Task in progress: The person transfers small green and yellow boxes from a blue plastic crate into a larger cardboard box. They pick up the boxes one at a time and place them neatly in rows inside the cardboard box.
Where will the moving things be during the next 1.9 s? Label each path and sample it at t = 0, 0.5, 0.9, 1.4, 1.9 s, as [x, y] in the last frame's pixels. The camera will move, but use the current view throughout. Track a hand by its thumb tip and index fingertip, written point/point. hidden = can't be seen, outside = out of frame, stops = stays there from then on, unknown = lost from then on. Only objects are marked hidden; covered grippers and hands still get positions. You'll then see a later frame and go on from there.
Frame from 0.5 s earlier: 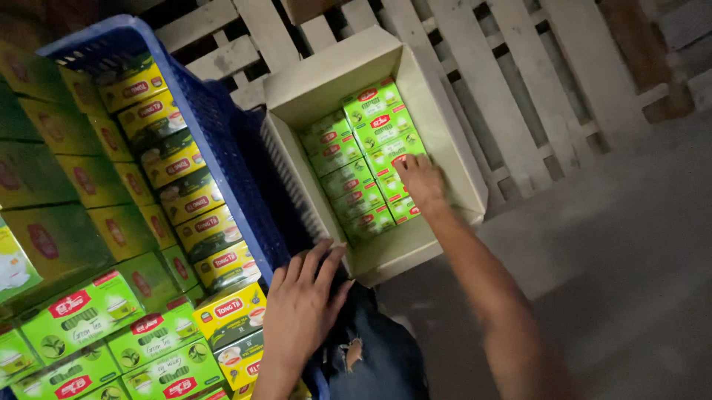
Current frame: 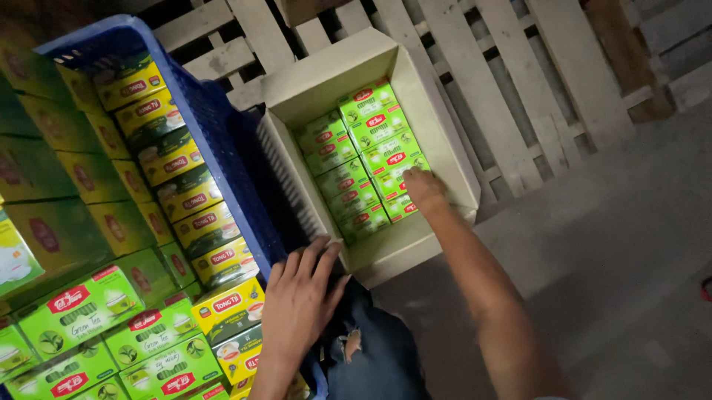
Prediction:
left hand: [349, 278]/[340, 245] [337, 304]/[339, 275] outside/[238, 393] outside outside
right hand: [418, 182]/[409, 179] [416, 192]/[408, 188] [350, 251]/[340, 233] [270, 344]/[268, 323] [280, 319]/[275, 304]

